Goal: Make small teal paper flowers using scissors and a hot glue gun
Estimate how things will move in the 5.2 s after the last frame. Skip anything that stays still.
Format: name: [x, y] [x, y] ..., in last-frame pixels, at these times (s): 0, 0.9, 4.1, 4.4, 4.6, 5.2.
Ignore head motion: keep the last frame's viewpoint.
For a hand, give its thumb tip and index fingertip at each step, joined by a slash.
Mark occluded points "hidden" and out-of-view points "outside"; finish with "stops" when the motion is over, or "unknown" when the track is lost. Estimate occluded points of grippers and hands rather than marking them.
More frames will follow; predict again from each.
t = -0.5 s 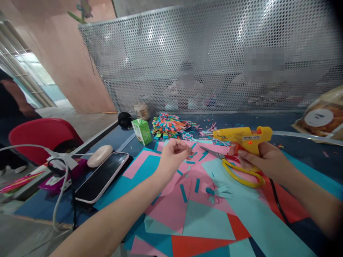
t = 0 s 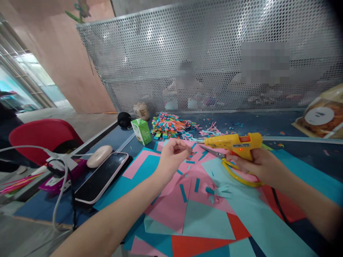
yellow hot glue gun: [236, 144] [235, 145] [269, 155] stops
teal and pink paper flower: [213, 193] [213, 193] [214, 193] [213, 182] [218, 173] [222, 161]
small teal paper strip: [191, 152] [193, 148] hidden hidden hidden [207, 161]
left hand: [194, 149]/[185, 147] [194, 150]/[186, 148] [198, 166]/[204, 165] [196, 164]/[202, 162] [199, 160]/[200, 158] [207, 162]/[204, 154]
right hand: [228, 158]/[226, 156] [228, 158]/[224, 155] [218, 203]/[215, 190] [220, 187]/[214, 188] [224, 171]/[219, 175] [225, 158]/[221, 165]

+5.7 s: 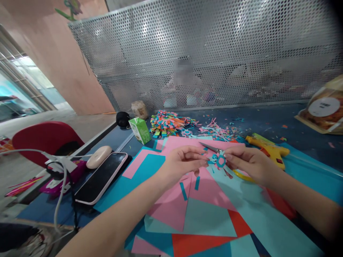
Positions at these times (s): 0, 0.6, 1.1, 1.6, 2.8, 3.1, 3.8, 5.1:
teal and pink paper flower: [221, 161] [220, 163] [219, 163] [218, 163] [218, 166] [218, 168] [218, 167] [216, 172]
small teal paper strip: [210, 161] [206, 162] [207, 163] [207, 164] [209, 167] [209, 168] [206, 166] [205, 171]
left hand: [211, 164]/[207, 154] [212, 165]/[208, 157] [213, 168]/[210, 157] [211, 166]/[209, 156] [211, 166]/[210, 158] [212, 169]/[212, 160] [208, 157]/[211, 154] [211, 178]/[212, 156]
right hand: [224, 157]/[221, 166] [222, 158]/[221, 168] [221, 159]/[221, 168] [221, 160]/[221, 167] [215, 169]/[224, 171] [215, 171]/[227, 172] [216, 170]/[226, 171] [215, 176]/[223, 175]

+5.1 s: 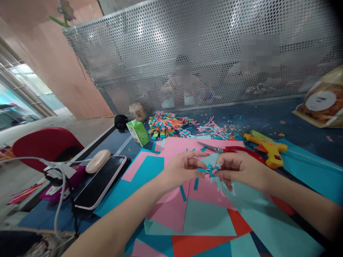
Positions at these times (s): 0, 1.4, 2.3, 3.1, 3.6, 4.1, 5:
yellow hot glue gun: [267, 147] [267, 147] [263, 145] [225, 137] [224, 137] [224, 138] [220, 142]
teal and pink paper flower: [213, 171] [202, 161] [190, 151] [184, 151] [184, 151] [184, 151] [174, 144]
small teal paper strip: [203, 171] [214, 170] [202, 152] [194, 152] [194, 153] [194, 152] [185, 143]
left hand: [209, 178]/[210, 156] [210, 163]/[201, 170] [196, 149]/[188, 161] [189, 150]/[185, 156] [189, 150]/[187, 155] [188, 150]/[188, 154] [181, 142]/[177, 147]
right hand: [212, 176]/[221, 175] [222, 158]/[213, 149] [250, 142]/[267, 152] [238, 149]/[238, 143] [238, 149]/[238, 143] [240, 150]/[236, 142] [234, 153]/[234, 144]

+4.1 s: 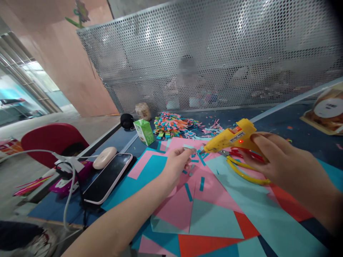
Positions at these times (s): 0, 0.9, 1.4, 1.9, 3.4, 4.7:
yellow hot glue gun: [233, 139] [229, 144] [275, 133] hidden [273, 147] [273, 147]
teal and pink paper flower: [191, 151] [181, 144] [182, 144] [199, 154] [220, 166] [222, 167]
small teal paper strip: [201, 153] [192, 144] [192, 144] [209, 159] [215, 157] [218, 167]
left hand: [196, 150]/[195, 154] [189, 142]/[184, 147] [189, 142]/[185, 147] [207, 154]/[197, 161] [206, 171]/[216, 163] [216, 172]/[211, 160]
right hand: [249, 152]/[245, 145] [243, 155]/[242, 146] [267, 147]/[289, 144] unknown

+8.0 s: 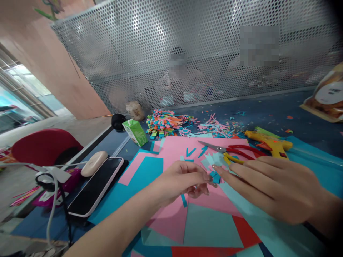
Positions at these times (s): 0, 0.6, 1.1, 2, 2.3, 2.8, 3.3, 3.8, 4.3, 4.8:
left hand: [214, 179]/[210, 185] [213, 179]/[208, 185] [212, 178]/[210, 184] [207, 166]/[208, 162] [209, 166]/[208, 161] [208, 166]/[207, 160] [209, 168]/[209, 155] [209, 168]/[208, 157] [209, 169]/[209, 158] [208, 171]/[208, 161]
right hand: [243, 187]/[216, 175] [235, 194]/[218, 183] [240, 189]/[218, 181] [219, 178]/[219, 172] [220, 178]/[219, 172] [218, 174]/[219, 168] [218, 178]/[219, 173] [218, 175]/[218, 170] stops

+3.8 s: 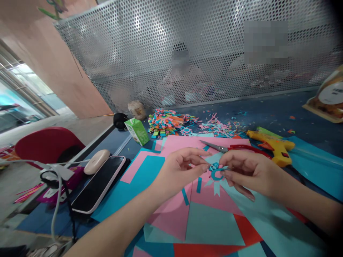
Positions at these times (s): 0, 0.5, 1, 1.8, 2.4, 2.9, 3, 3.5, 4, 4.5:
teal and pink paper flower: [217, 173] [216, 174] [216, 173] [218, 170] [226, 181] [229, 189] [230, 190] [210, 165] [204, 156] [199, 149]
left hand: [211, 167]/[210, 156] [211, 168]/[211, 157] [210, 169]/[210, 160] [213, 164]/[212, 175] [222, 191]/[222, 187] [225, 200]/[233, 196] [223, 201]/[233, 196] [214, 176]/[217, 177] [210, 167]/[210, 167] [204, 159]/[204, 159]
right hand: [220, 174]/[220, 169] [220, 174]/[221, 171] [220, 172]/[220, 169] [220, 170]/[220, 165] [228, 153]/[229, 154] [225, 162]/[222, 164] [228, 159]/[224, 163] [227, 161]/[218, 158] [229, 163]/[219, 164] [233, 151]/[229, 151]

